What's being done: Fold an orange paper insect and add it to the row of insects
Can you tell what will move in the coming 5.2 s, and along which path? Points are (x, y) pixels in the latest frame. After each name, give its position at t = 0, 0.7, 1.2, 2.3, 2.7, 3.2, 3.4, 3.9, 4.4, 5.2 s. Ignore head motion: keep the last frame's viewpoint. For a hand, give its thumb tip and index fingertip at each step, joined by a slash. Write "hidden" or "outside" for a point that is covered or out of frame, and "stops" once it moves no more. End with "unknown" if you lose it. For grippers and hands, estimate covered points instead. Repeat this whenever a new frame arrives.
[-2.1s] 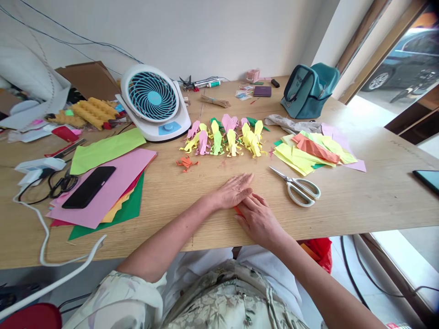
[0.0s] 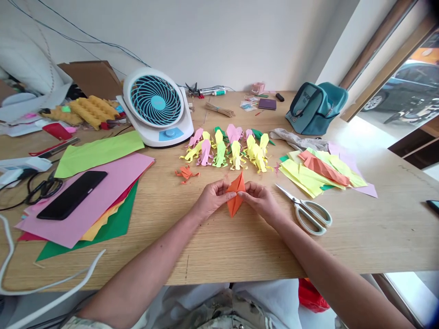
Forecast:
orange folded paper: (236, 195) (232, 199) (235, 203) (240, 195) (236, 196) (233, 196) (234, 197) (247, 226) (246, 232) (246, 229)
left hand: (241, 194)/(234, 193) (239, 193)/(232, 193) (241, 194)/(234, 197) (239, 191)/(235, 195) (235, 190)/(231, 194) (238, 191)/(233, 192) (239, 195)/(233, 193) (250, 224)/(249, 221) (245, 226)/(250, 228) (242, 243)/(243, 244)
right hand: (238, 194)/(241, 195) (233, 200)/(239, 205) (229, 206)/(240, 212) (235, 195)/(242, 206) (240, 192)/(241, 198) (244, 189)/(244, 185) (261, 197)/(263, 188) (258, 236)/(250, 231) (250, 243)/(247, 240) (253, 244)/(250, 243)

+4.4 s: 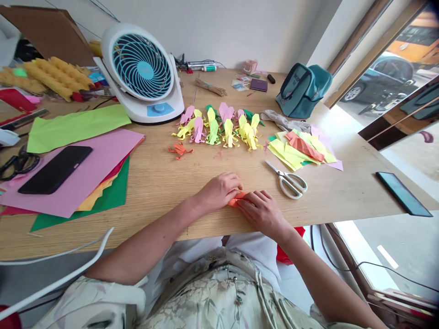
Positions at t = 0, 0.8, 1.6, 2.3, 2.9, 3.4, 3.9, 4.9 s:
left hand: (236, 193)/(241, 195) (234, 206)/(234, 208) (231, 205)/(234, 204) (237, 202)/(237, 203) (240, 202)/(242, 204) (238, 199)/(240, 204) (238, 199)/(238, 202) (236, 201)/(235, 203)
right hand: (241, 206)/(238, 204) (244, 206)/(240, 207) (247, 204)/(245, 209) (251, 205)/(249, 208) (253, 203)/(251, 208) (254, 202)/(253, 205) stops

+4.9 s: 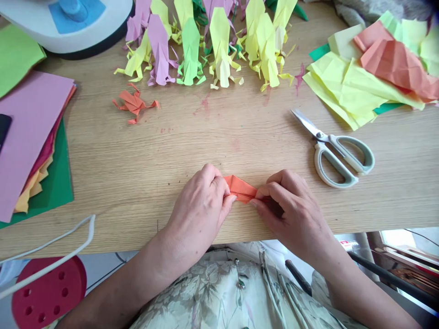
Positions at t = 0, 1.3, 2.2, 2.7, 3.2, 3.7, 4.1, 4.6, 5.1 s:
orange folded paper: (239, 188) (239, 188) (231, 184) stops
left hand: (229, 194)/(226, 199) (229, 192)/(223, 196) (222, 216)/(245, 201) (234, 229)/(249, 200) (238, 257)/(247, 199) (242, 259)/(249, 198) (241, 255)/(248, 197) (244, 258)/(250, 197) (251, 261)/(251, 197)
right hand: (259, 199)/(260, 203) (264, 199)/(264, 202) (266, 197)/(266, 204) (266, 197)/(267, 204) (264, 225)/(258, 204) (255, 223)/(254, 198) (260, 227)/(259, 202) (259, 225)/(261, 199) (264, 226)/(267, 200)

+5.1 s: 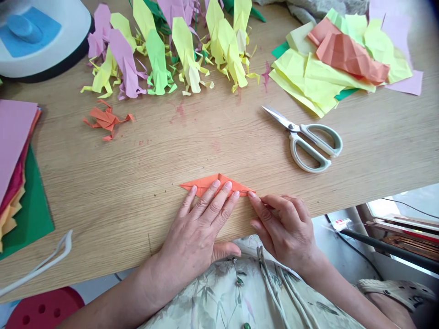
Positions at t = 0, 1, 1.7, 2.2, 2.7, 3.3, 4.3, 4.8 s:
orange folded paper: (219, 184) (220, 185) (210, 189) (213, 186) (213, 186) (214, 184) (212, 186) (217, 186)
left hand: (245, 256)/(237, 195) (247, 251)/(240, 195) (231, 250)/(223, 192) (195, 219)/(206, 198) (196, 221)/(206, 199) (215, 232)/(211, 196) (217, 231)/(213, 193) (213, 221)/(211, 190)
right hand: (253, 220)/(252, 195) (254, 224)/(256, 195) (230, 225)/(222, 193) (226, 219)/(218, 196) (224, 219)/(217, 196) (224, 220)/(216, 195) (224, 228)/(216, 201) (231, 207)/(223, 197)

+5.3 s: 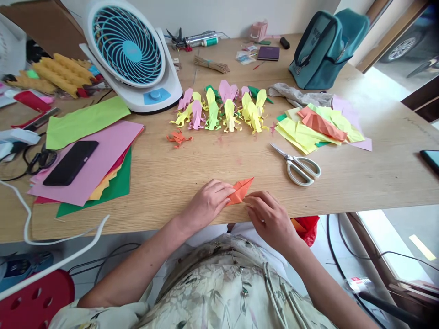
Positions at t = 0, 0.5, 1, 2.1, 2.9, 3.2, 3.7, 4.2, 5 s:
orange folded paper: (239, 191) (237, 198) (234, 196) (225, 197) stops
left hand: (230, 199)/(237, 193) (225, 206)/(234, 200) (225, 204)/(232, 198) (208, 202)/(215, 199) (213, 197)/(214, 198) (213, 196)/(214, 199) (216, 197)/(217, 198) (212, 195)/(210, 198) (217, 198)/(210, 196)
right hand: (248, 208)/(242, 205) (242, 214)/(234, 207) (236, 208)/(232, 204) (236, 208)/(230, 207) (235, 202)/(231, 203) (234, 200)/(232, 202) (235, 199)/(232, 202) (235, 199)/(232, 202) (238, 199)/(233, 200)

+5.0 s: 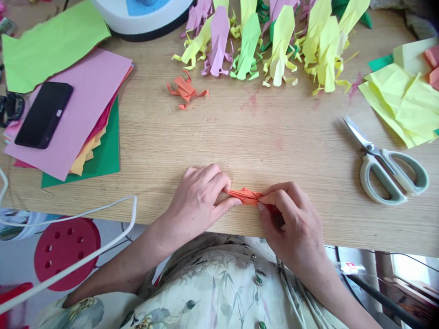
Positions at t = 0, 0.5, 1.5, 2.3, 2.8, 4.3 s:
orange folded paper: (246, 196) (247, 196) (257, 200) (256, 197) (258, 197) (251, 197)
left hand: (237, 197)/(226, 193) (232, 192)/(226, 194) (241, 225)/(254, 197) (242, 245)/(255, 199) (243, 245)/(254, 199) (243, 249)/(257, 202)
right hand: (269, 205)/(262, 208) (268, 205)/(263, 210) (264, 206)/(264, 207) (263, 206)/(261, 211) (267, 202)/(266, 210) (264, 221)/(258, 197)

